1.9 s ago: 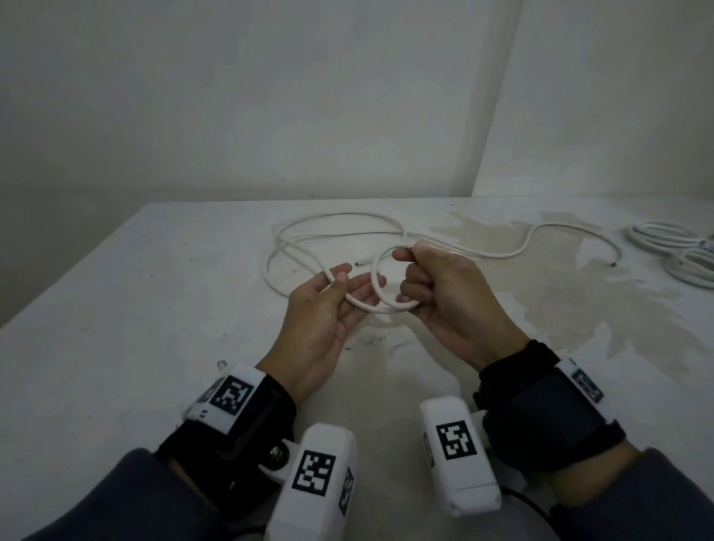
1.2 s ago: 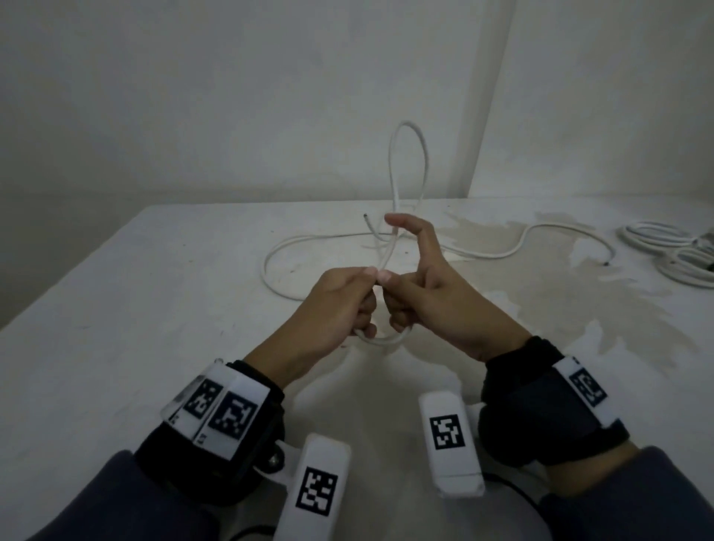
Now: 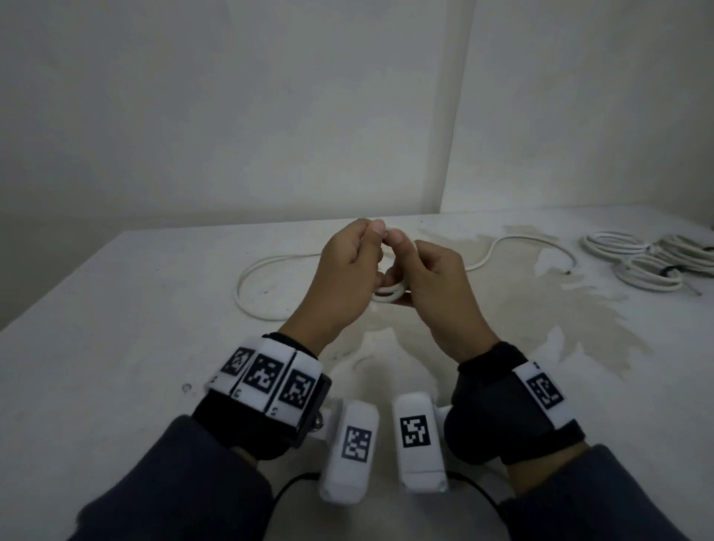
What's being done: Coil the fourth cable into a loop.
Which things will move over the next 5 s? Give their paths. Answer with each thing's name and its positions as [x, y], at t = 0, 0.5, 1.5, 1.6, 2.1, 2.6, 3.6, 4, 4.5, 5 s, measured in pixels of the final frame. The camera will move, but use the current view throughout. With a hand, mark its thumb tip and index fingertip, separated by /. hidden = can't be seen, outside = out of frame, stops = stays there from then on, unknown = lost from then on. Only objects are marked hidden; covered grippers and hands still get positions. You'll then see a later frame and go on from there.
white cable: [387, 281] [396, 283] [414, 245] [408, 242] [399, 269] [385, 279] [382, 284] [385, 283] [391, 262] [387, 263]
left hand: [376, 219]/[391, 249] [379, 240]/[402, 263] [424, 299]/[434, 362] [428, 310]/[440, 338] [368, 239]/[380, 224] [372, 244]/[390, 250] [370, 239]/[370, 246] [390, 244]/[383, 251] [391, 220]/[392, 232] [380, 212]/[387, 231]
right hand: [389, 234]/[386, 277] [402, 233]/[408, 283] [437, 218]/[422, 230] [435, 217]/[422, 230] [418, 238]/[394, 250] [395, 250]/[384, 268] [383, 271]/[398, 265] [391, 269]/[402, 250] [396, 251]/[396, 258] [400, 233]/[385, 252]

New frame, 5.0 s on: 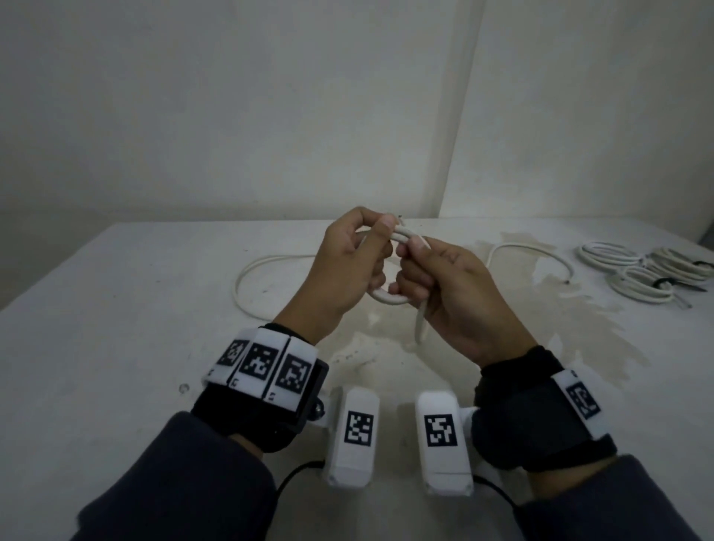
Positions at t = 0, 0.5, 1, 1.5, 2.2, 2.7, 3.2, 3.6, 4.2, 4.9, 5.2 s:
white cable: [395, 267] [413, 241] [399, 264] [389, 276] [398, 286] [346, 272] [369, 280] [371, 278] [366, 286] [426, 258] [428, 245]
left hand: [390, 215]/[396, 234] [409, 311]/[409, 335] [368, 232]/[386, 233] [381, 238]/[404, 239] [395, 236]/[430, 249] [351, 218]/[362, 230] [389, 232]/[387, 242] [382, 220]/[380, 241] [379, 233]/[381, 252] [386, 229]/[379, 248] [395, 264]/[416, 294]
right hand: [409, 237]/[395, 256] [448, 216]/[432, 228] [428, 238]/[416, 253] [404, 249]/[408, 245] [404, 261]/[399, 259] [402, 252]/[387, 263] [403, 250]/[396, 269] [397, 269]/[408, 270] [386, 283]/[360, 282] [452, 246]/[442, 245] [456, 238]/[446, 234]

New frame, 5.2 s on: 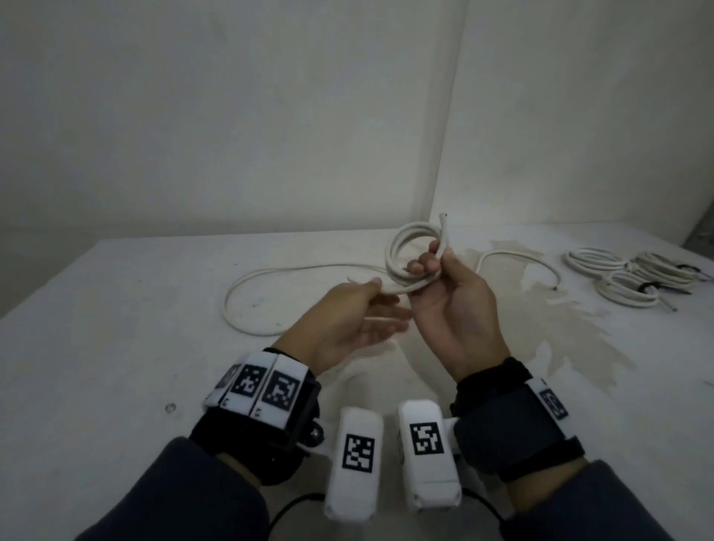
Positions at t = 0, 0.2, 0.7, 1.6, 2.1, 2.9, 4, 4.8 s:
white cable: [414, 257] [392, 264] [395, 291] [395, 291] [395, 317] [362, 293] [358, 288] [357, 290]
left hand: [382, 276]/[403, 305] [354, 269]/[379, 281] [373, 239]/[395, 276] [367, 262]/[382, 296] [381, 286]/[397, 293] [333, 250]/[336, 275] [319, 246]/[333, 271] [319, 249]/[331, 281]
right hand: [442, 249]/[431, 246] [424, 253]/[407, 255] [412, 266]/[411, 269] [418, 259]/[400, 250] [395, 270]/[386, 279] [389, 268]/[378, 253] [376, 295]/[382, 282] [372, 294]/[388, 292]

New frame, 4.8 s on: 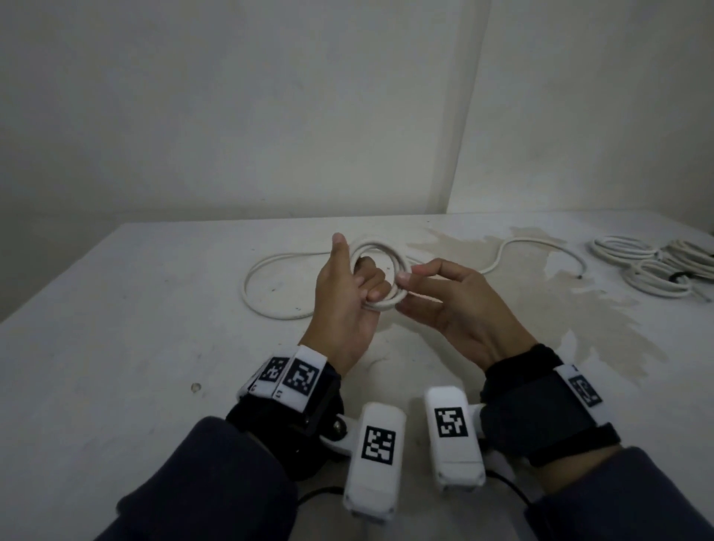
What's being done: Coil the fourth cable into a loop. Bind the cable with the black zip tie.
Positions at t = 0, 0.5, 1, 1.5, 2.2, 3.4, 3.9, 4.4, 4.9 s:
white cable: [379, 274] [391, 278] [387, 294] [512, 322] [508, 329] [370, 305] [379, 299] [403, 312] [409, 321]
black zip tie: hidden hidden hidden hidden outside [408, 270] [387, 271] [396, 273] [407, 310]
left hand: [340, 233]/[354, 266] [358, 247]/[375, 253] [375, 246]/[364, 271] [506, 271]/[492, 292] [501, 280]/[486, 299] [355, 267]/[356, 275] [350, 262]/[352, 276] [384, 264]/[385, 275] [400, 274]/[399, 286]
right hand: [396, 279]/[411, 277] [408, 273]/[426, 257] [391, 303]/[411, 284] [671, 325]/[684, 326] [708, 351]/outside [381, 299]/[392, 280] [409, 272]/[425, 290] [418, 250]/[396, 270] [407, 268]/[410, 273]

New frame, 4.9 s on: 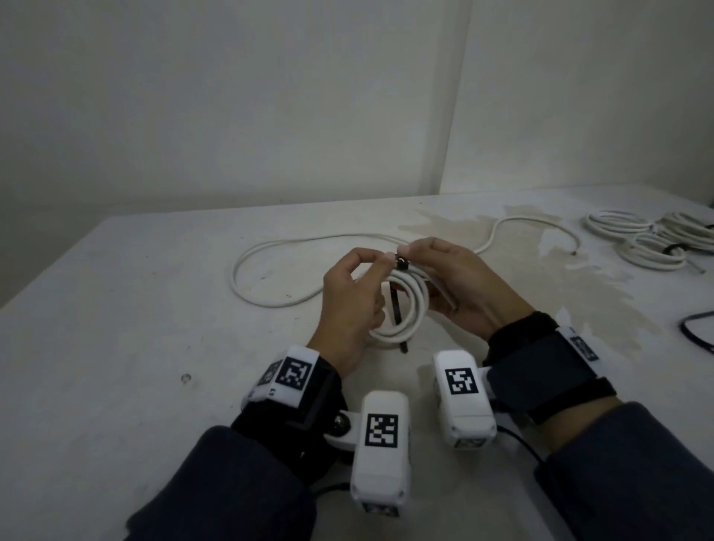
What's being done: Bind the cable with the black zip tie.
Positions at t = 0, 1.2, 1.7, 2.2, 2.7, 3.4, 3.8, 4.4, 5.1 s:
white cable: [399, 303] [393, 290] [417, 280] [408, 278] [404, 292] [397, 284] [398, 291] [403, 300] [384, 281]
black zip tie: [397, 292] [421, 257] [450, 248] [450, 251] [441, 260] [432, 257] [403, 268] [473, 238] [437, 261]
left hand: [389, 256]/[388, 268] [371, 246]/[371, 261] [386, 258]/[402, 267] [376, 253]/[397, 253] [375, 254]/[393, 268] [362, 256]/[383, 254] [363, 258]/[383, 253] [382, 259]/[404, 255] [343, 249]/[368, 244]
right hand: [396, 250]/[399, 254] [387, 279]/[394, 251] [416, 265]/[406, 261] [408, 265]/[397, 247] [397, 267]/[406, 277] [420, 247]/[410, 235] [419, 251]/[443, 217] [423, 249]/[424, 250] [399, 257]/[410, 265]

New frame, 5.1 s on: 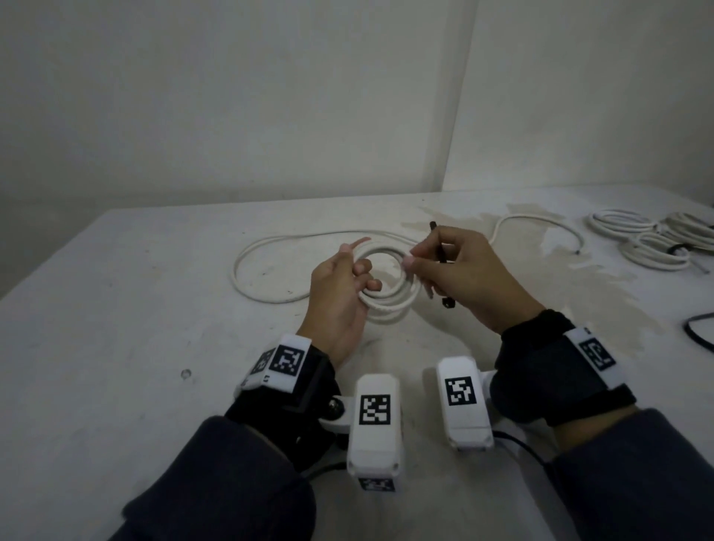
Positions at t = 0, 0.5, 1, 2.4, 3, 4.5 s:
white cable: [387, 278] [403, 284] [401, 279] [402, 293] [398, 303] [399, 304]
black zip tie: [442, 259] [447, 253] [448, 246] [441, 252] [432, 266] [407, 272]
left hand: [346, 245]/[371, 240] [379, 258]/[392, 262] [379, 247]/[403, 245] [388, 252]/[387, 262] [387, 263]/[365, 272] [386, 250]/[406, 254]
right hand: [403, 254]/[414, 263] [413, 241]/[419, 250] [405, 258]/[410, 250] [398, 270]/[403, 260] [429, 229]/[426, 221] [405, 255]/[396, 235]

